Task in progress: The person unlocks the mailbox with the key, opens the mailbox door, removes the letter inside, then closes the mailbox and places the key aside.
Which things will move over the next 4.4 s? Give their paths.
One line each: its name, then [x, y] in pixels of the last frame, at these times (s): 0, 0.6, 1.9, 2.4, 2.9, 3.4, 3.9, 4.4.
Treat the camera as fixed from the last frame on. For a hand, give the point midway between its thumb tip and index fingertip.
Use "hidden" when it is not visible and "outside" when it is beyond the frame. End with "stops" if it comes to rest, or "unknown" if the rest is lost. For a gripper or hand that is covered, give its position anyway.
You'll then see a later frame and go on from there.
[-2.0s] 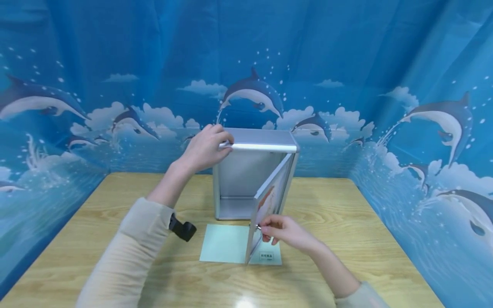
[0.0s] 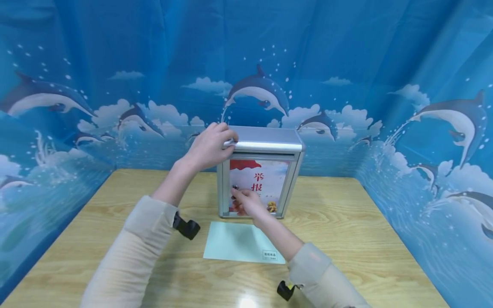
small keys with black head: [235, 192] [235, 191] [235, 193] [234, 192] [235, 190] [234, 191] [235, 192] [247, 209]
right hand: [231, 195] [231, 196] [233, 196] [231, 195] [232, 193] [230, 193] [230, 198] [248, 217]

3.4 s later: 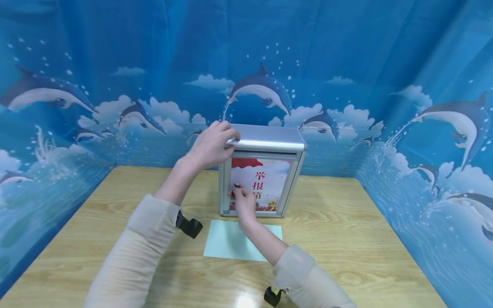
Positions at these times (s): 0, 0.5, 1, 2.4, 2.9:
small keys with black head: [236, 190] [236, 191] [248, 207] [290, 233] hidden
right hand: [231, 192] [231, 197] [249, 216] [290, 240] unknown

